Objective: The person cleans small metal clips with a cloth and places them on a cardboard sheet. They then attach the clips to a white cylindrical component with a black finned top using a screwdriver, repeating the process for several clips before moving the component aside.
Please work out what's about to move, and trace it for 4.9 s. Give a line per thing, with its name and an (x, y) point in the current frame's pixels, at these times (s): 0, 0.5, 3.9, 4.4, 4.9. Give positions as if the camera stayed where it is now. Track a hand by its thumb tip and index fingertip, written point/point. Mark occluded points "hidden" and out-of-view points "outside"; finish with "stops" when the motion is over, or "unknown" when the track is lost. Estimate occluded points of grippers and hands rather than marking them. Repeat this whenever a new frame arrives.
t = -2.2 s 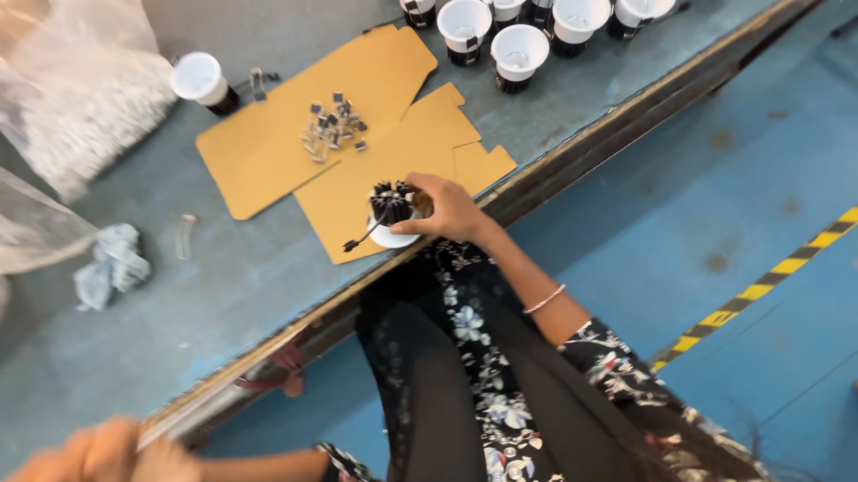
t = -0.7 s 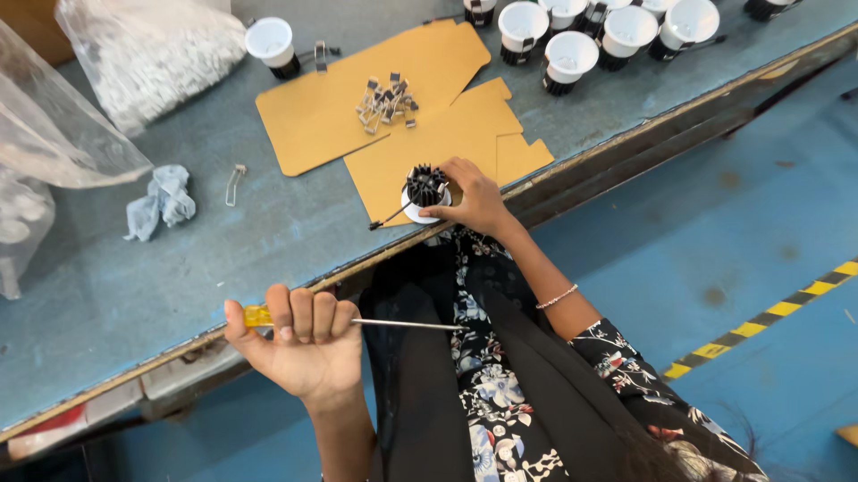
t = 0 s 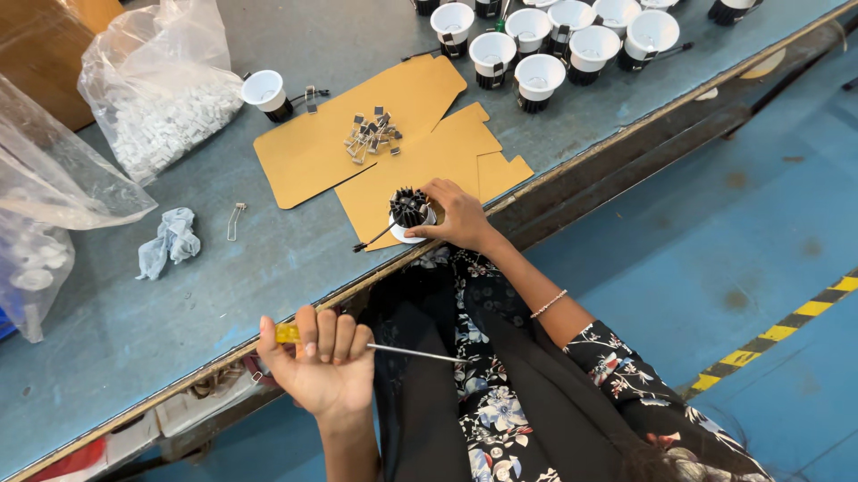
yellow-handled screwdriver: (342, 341) (347, 320) hidden hidden (375, 180)
left hand: (260, 320)/(307, 354) (274, 292)/(316, 327) unknown
right hand: (407, 235)/(420, 193) (424, 235)/(433, 206) (430, 238)/(441, 229) (428, 238)/(438, 232) (418, 243)/(439, 217)

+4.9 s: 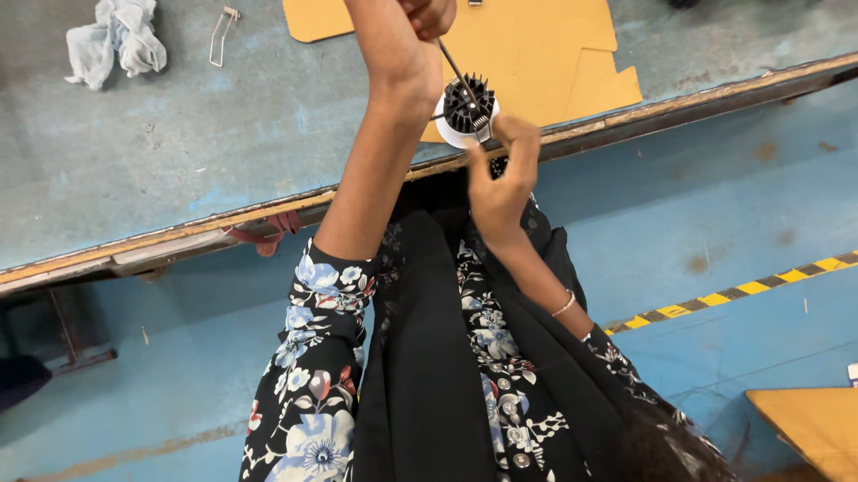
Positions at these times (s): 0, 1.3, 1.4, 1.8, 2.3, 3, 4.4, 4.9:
yellow-handled screwdriver: (436, 37) (428, 78) (432, 76) (446, 60) (431, 25) (443, 17) (306, 116) (311, 128)
left hand: outside/(394, 7) (345, 10)/(401, 87) (356, 7)/(407, 85) outside/(432, 67) outside outside (288, 107)/(245, 99) (293, 125)/(241, 115)
right hand: (461, 142)/(501, 119) (516, 126)/(526, 106) (490, 148)/(500, 138) (481, 148)/(495, 143) (499, 131)/(499, 140) (491, 142)/(512, 126) unknown

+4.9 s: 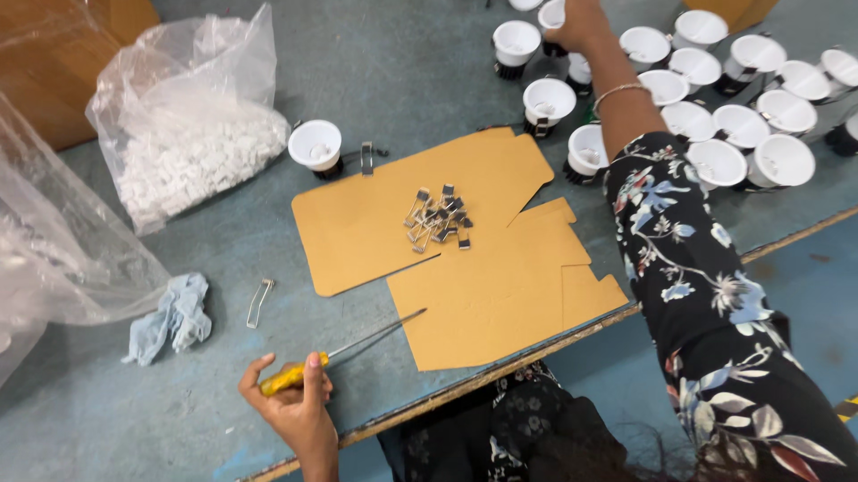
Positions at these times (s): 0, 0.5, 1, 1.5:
yellow-handled screwdriver: (332, 356) (353, 333) (355, 311) (351, 305)
white component with black finned top: (318, 149) (318, 149) (317, 138) (432, 262)
left hand: (316, 357)/(270, 357) (331, 340)/(313, 344) (345, 327)/(335, 334) (342, 330)/(330, 324)

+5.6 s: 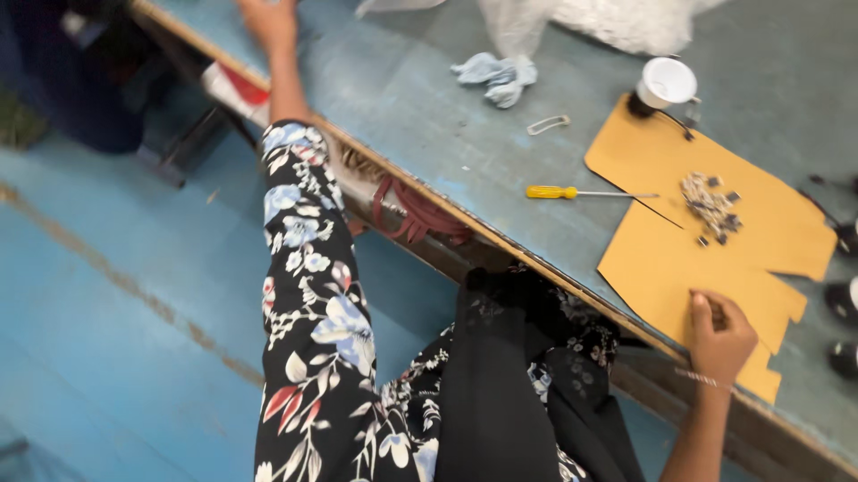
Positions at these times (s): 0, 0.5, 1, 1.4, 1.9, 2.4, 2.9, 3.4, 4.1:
white component with black finned top: hidden (413, 45) (667, 262) (706, 267) (706, 267) (706, 267) (706, 267) (706, 267) (676, 262)
metal spring clip: hidden hidden (709, 237) (716, 238) (611, 348) (607, 358) (582, 351) (624, 355) (589, 343)
right hand: (699, 300)/(697, 298) (669, 288)/(708, 275) (699, 235)/(714, 229) (730, 238)/(719, 234) (641, 374)/(619, 364) (624, 362)/(620, 356) (582, 365)/(594, 349) (613, 372)/(610, 355) (579, 362)/(575, 344)

